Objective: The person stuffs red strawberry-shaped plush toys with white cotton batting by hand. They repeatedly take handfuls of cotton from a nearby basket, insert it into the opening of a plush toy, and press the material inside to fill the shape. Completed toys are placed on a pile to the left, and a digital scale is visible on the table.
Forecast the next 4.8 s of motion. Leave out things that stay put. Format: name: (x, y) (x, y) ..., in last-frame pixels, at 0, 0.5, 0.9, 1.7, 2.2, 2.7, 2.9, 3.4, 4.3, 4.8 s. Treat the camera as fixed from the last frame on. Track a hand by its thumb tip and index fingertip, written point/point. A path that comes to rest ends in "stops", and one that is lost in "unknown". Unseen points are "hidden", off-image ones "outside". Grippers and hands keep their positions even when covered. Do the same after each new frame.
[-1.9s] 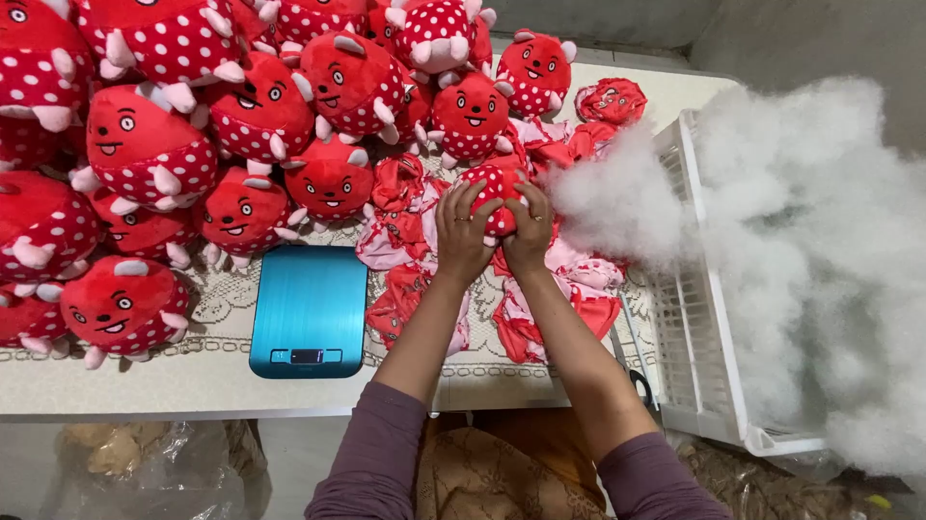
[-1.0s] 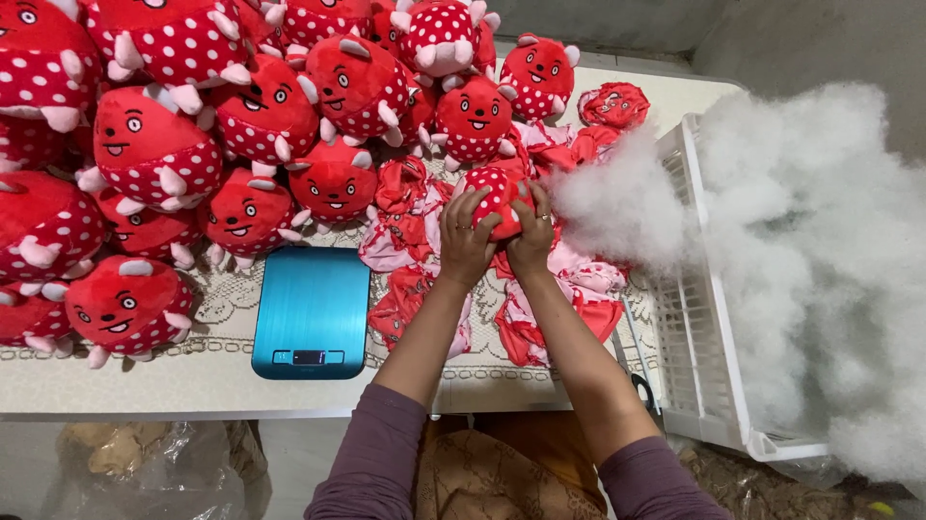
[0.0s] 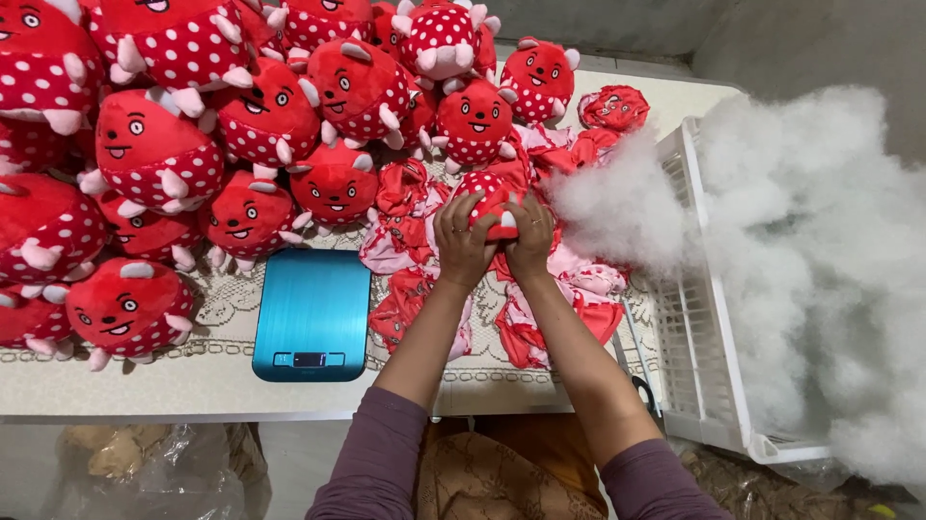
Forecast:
left hand: (504, 220)/(494, 218) (509, 222)/(494, 210) (507, 226)/(497, 220) (487, 214)/(484, 203) (497, 211)/(492, 187) (491, 218)/(502, 201) (495, 218)/(504, 200) (513, 251)/(508, 212) (494, 220)/(502, 194) (501, 220)/(508, 199)
right hand: (505, 212)/(503, 205) (508, 212)/(521, 202) (503, 214)/(526, 195) (511, 211)/(511, 198) (501, 212)/(515, 187) (493, 217)/(513, 190) (502, 212)/(509, 188) (506, 209)/(517, 189) (503, 215)/(515, 200) (505, 214)/(505, 205)

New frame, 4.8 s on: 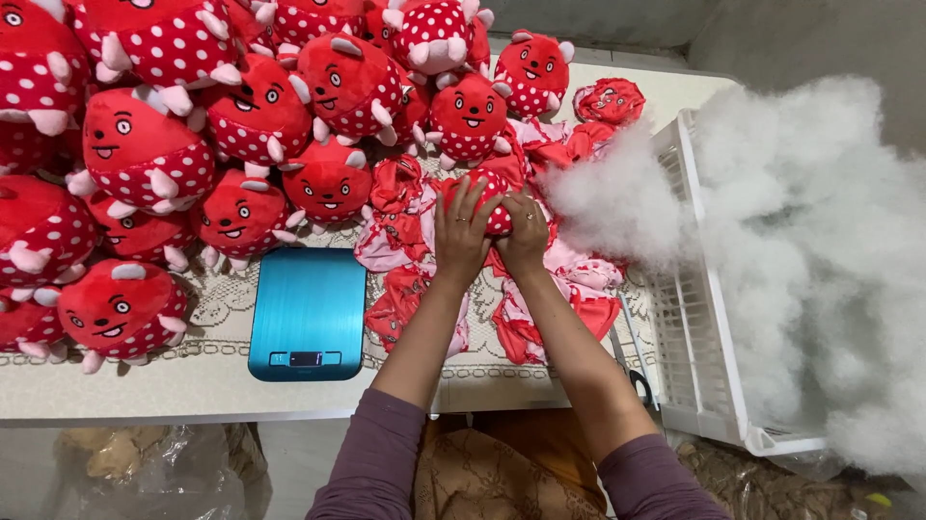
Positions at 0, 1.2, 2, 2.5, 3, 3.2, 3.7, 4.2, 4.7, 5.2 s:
red polka-dot plush toy: (483, 204) (483, 201) (493, 198) (498, 194) (500, 192) (491, 192) stops
left hand: (495, 214)/(502, 193) (498, 218)/(495, 200) (499, 230)/(509, 205) (503, 220)/(505, 204) (497, 226)/(498, 194) (473, 210)/(487, 200) (481, 213)/(487, 189) (482, 231)/(484, 183) (502, 221)/(480, 193) (481, 208)/(478, 193)
right hand: (500, 209)/(500, 199) (494, 210)/(514, 182) (510, 204)/(522, 196) (510, 205)/(522, 199) (509, 206)/(519, 198) (495, 207)/(514, 186) (503, 209)/(512, 186) (511, 211)/(505, 198) (511, 206)/(523, 188) (506, 205)/(532, 187)

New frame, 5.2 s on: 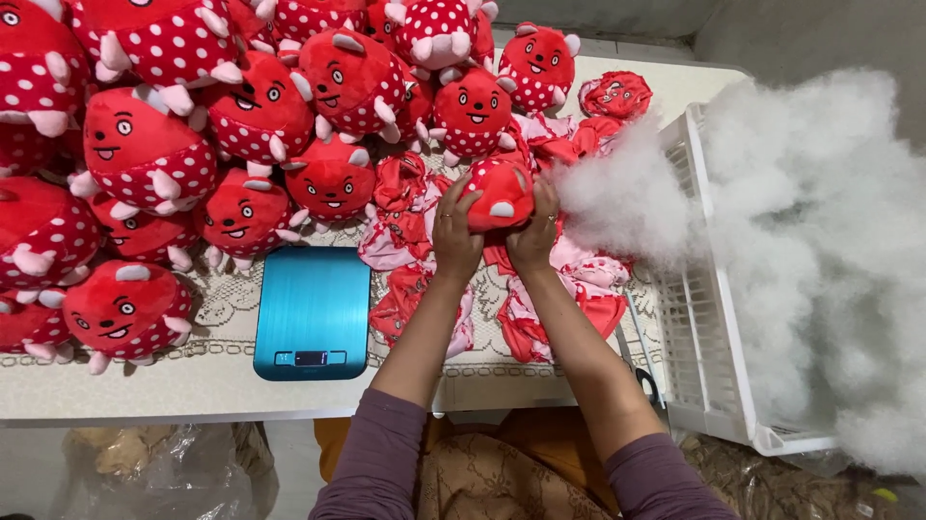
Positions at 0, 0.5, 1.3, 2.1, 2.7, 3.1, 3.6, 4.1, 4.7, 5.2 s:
left hand: (484, 205)/(481, 191) (499, 215)/(477, 192) (482, 208)/(474, 206) (494, 205)/(484, 182) (487, 204)/(482, 184) (490, 202)/(479, 179) (488, 202)/(471, 172) (484, 206)/(478, 172) (477, 213)/(484, 176) (469, 219)/(484, 177)
right hand: (509, 202)/(535, 184) (515, 202)/(535, 183) (502, 205)/(510, 187) (494, 207)/(503, 186) (495, 216)/(500, 192) (491, 210)/(504, 192) (497, 213)/(497, 201) (496, 205)/(479, 159) (496, 214)/(496, 160) (499, 181)/(494, 171)

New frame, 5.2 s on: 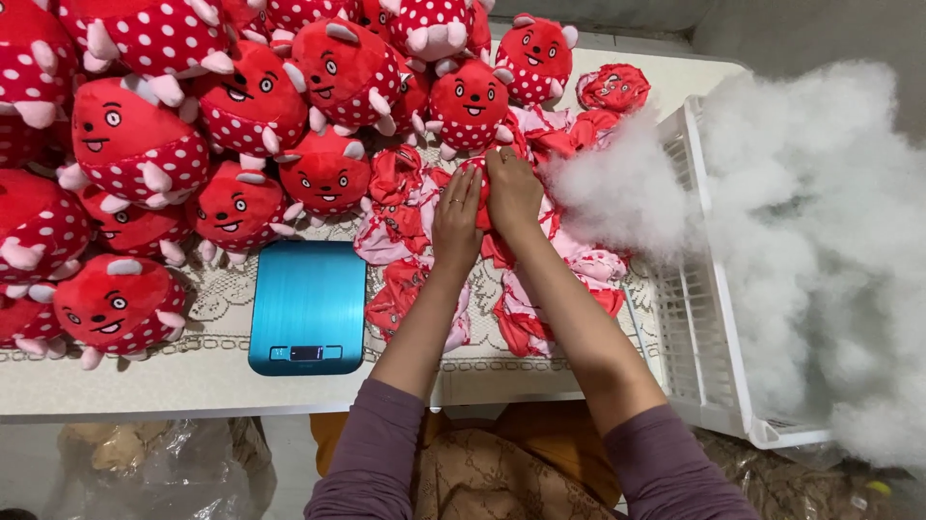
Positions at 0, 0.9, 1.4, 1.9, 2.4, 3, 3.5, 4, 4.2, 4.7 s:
left hand: (466, 214)/(480, 172) (469, 208)/(475, 169) (482, 200)/(463, 166) (481, 206)/(476, 188) (482, 204)/(477, 180) (481, 204)/(481, 190) (481, 205)/(475, 175) (463, 219)/(477, 172) stops
right hand: (496, 176)/(491, 167) (480, 177)/(477, 168) (485, 205)/(525, 158) (488, 212)/(501, 163) (496, 204)/(496, 200) (494, 201)/(491, 198) (494, 210)/(494, 164) (499, 193)/(476, 161) (497, 212)/(473, 156) (494, 197)/(469, 152)

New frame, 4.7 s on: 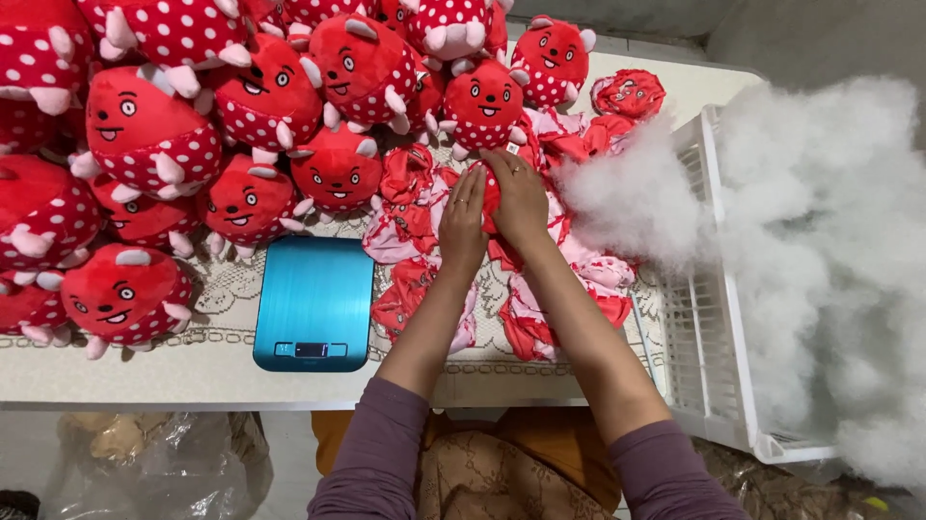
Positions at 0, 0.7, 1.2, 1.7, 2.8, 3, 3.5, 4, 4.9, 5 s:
left hand: (471, 219)/(485, 170) (493, 202)/(481, 166) (483, 205)/(487, 188) (500, 206)/(500, 192) (502, 216)/(499, 191) (502, 216)/(503, 184) (485, 205)/(496, 185) (470, 203)/(493, 178) (483, 201)/(492, 170) (483, 202)/(490, 169)
right hand: (505, 197)/(483, 151) (495, 198)/(505, 194) (501, 201)/(506, 189) (503, 204)/(518, 188) (524, 200)/(524, 188) (520, 204)/(523, 194) (494, 231)/(501, 194) (510, 208)/(517, 197) (501, 209)/(496, 190) (501, 206)/(501, 192)

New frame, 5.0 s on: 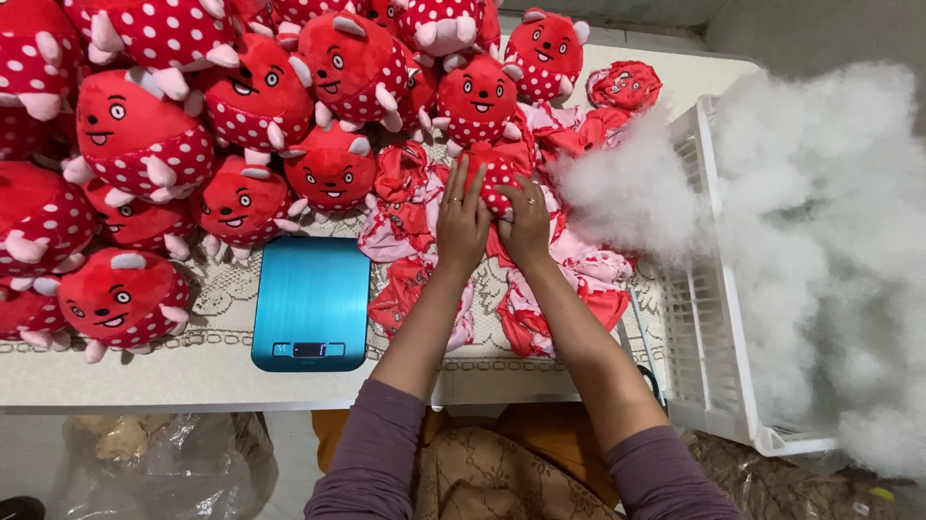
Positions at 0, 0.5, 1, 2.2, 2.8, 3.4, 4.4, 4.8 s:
red polka-dot plush toy: (491, 183) (495, 172) (503, 177) (489, 189) (495, 195) (364, 228) (290, 268) (292, 265)
left hand: (480, 198)/(486, 164) (498, 204)/(468, 165) (518, 220)/(503, 175) (462, 200)/(446, 162) (476, 198)/(473, 161) (354, 238)/(367, 197) (279, 272)/(292, 235) (274, 270)/(289, 232)
right hand: (499, 202)/(498, 187) (504, 209)/(509, 174) (518, 191)/(508, 163) (473, 235)/(547, 163) (519, 208)/(514, 169) (386, 227)/(401, 172) (291, 279)/(295, 225) (320, 263)/(303, 233)

